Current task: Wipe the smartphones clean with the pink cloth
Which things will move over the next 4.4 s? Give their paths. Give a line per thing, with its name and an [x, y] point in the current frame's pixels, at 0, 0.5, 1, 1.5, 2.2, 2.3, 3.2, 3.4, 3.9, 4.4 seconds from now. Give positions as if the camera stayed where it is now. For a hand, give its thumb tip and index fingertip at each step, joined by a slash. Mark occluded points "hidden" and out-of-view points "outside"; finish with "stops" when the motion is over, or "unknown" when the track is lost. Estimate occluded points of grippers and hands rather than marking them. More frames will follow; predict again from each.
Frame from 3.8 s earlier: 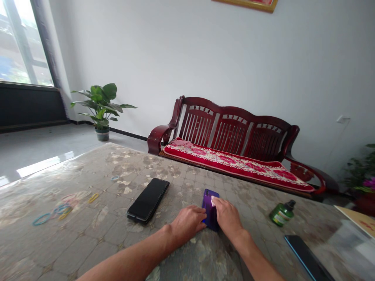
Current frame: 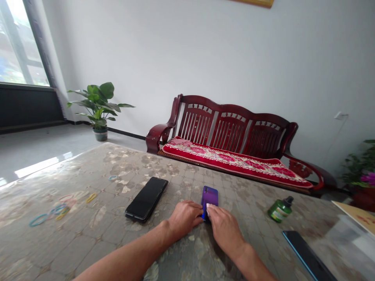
small pink cloth: [209, 206] [205, 196] [205, 205] [210, 205] [208, 204] [207, 198] [210, 203] [207, 206] [213, 202] [219, 214]
left hand: [204, 221]/[204, 218] [204, 222]/[203, 219] [203, 220]/[203, 220] [203, 219]/[203, 219] [203, 219]/[203, 219] [203, 219]/[203, 220] [203, 218]/[204, 219] [201, 217]/[205, 218] [193, 213]/[206, 212] [198, 208]/[205, 195]
right hand: [214, 215]/[205, 208] [209, 203]/[200, 197] [209, 212]/[202, 207] [214, 212]/[207, 207] [211, 212]/[203, 205] [210, 204]/[203, 199] [212, 210]/[205, 205] [208, 217]/[203, 207] [209, 214]/[206, 207] [226, 225]/[214, 216]

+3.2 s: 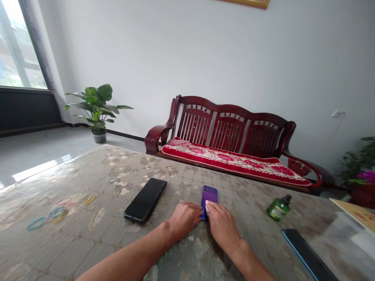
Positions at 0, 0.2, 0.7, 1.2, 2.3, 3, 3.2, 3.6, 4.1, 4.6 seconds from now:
small pink cloth: [209, 203] [206, 206] [212, 202] [218, 213] [220, 211] [222, 211] [222, 210] [224, 210] [223, 211] [220, 207]
left hand: [202, 218]/[203, 219] [200, 217]/[204, 218] [192, 213]/[205, 212] [197, 208]/[204, 195] [194, 212]/[197, 195] stops
right hand: [211, 210]/[204, 205] [207, 216]/[202, 207] [208, 213]/[205, 207] [225, 225]/[212, 216] [226, 223]/[216, 205] [227, 217]/[222, 221] [225, 214]/[220, 218] [225, 209]/[222, 205] [227, 215]/[221, 214] [225, 210]/[216, 207]

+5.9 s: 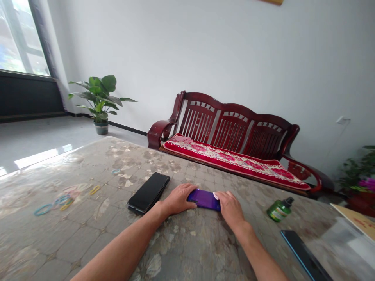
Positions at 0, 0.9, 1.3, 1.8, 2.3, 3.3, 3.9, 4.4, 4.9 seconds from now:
small pink cloth: [216, 196] [204, 204] [213, 197] [215, 194] [203, 197] [200, 204] [203, 205] [217, 196] [225, 195]
left hand: [195, 207]/[199, 188] [195, 207]/[198, 186] [196, 207]/[198, 185] [196, 208]/[197, 184] [195, 208]/[197, 184] [194, 206]/[197, 184] [195, 204]/[194, 185] [196, 207]/[191, 190] [197, 209]/[194, 191]
right hand: [221, 198]/[213, 197] [210, 210]/[200, 202] [216, 201]/[209, 196] [218, 198]/[211, 194] [207, 200]/[201, 197] [206, 210]/[197, 199] [210, 210]/[200, 202] [222, 202]/[215, 193] [228, 196]/[224, 191]

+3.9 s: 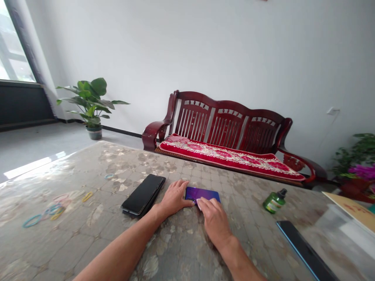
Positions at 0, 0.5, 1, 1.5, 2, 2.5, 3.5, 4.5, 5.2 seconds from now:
small pink cloth: [199, 203] [213, 193] [221, 192] [229, 184] [203, 190] [214, 189] [223, 189] [226, 193] [227, 190]
left hand: [192, 203]/[190, 183] [193, 205]/[188, 189] [194, 208]/[190, 190] [192, 196]/[195, 188] [196, 193]/[196, 194] [197, 193]/[196, 194] [196, 192]/[195, 194] [196, 192]/[195, 194] [200, 199]/[198, 200]
right hand: [206, 208]/[196, 200] [219, 198]/[212, 190] [224, 192]/[220, 188] [234, 189]/[229, 182] [209, 196]/[201, 186] [220, 193]/[212, 185] [227, 192]/[222, 188] [225, 190]/[220, 188] [229, 189]/[224, 187]

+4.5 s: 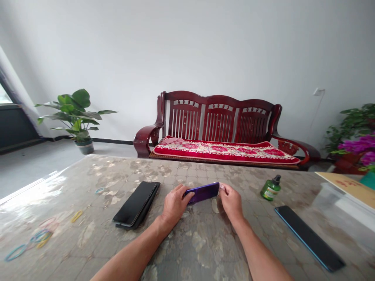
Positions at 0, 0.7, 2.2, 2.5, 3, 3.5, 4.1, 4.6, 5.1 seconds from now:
purple-blue smartphone: [202, 194] [204, 194] [214, 214] stops
small pink cloth: [222, 188] [223, 185] [212, 187] stops
black smartphone: [137, 202] [137, 202] [137, 202] [137, 202] [137, 202] [137, 202] [122, 204] [128, 190] hidden
left hand: [191, 192]/[191, 194] [195, 199]/[194, 200] [210, 242]/[214, 219] [210, 241]/[214, 218] [200, 217]/[206, 208] [126, 191]/[116, 186] [128, 199]/[126, 190] [135, 178]/[128, 188] unknown
right hand: [221, 186]/[216, 184] [224, 184]/[220, 183] [213, 187]/[209, 185] [213, 187]/[209, 185] [212, 187]/[208, 185] [214, 185]/[211, 183] stops

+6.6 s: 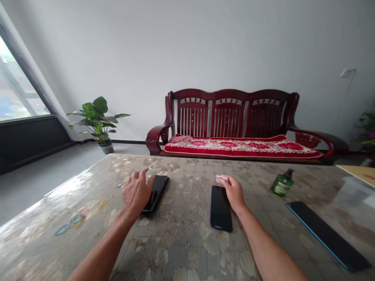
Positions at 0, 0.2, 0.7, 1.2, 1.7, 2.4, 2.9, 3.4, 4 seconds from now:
small pink cloth: [221, 180] [224, 179] [215, 185] [213, 190] [216, 186] [215, 195] [215, 194] [215, 195] [218, 196]
left hand: [154, 176]/[149, 171] [190, 200]/[194, 195] [214, 227]/[220, 221] stops
right hand: [223, 178]/[220, 177] [225, 178]/[222, 176] [220, 186]/[215, 184] [217, 193]/[213, 196] [218, 188]/[215, 191] [220, 197]/[214, 199] [219, 196]/[213, 199] [221, 197]/[214, 198] [224, 198]/[216, 199]

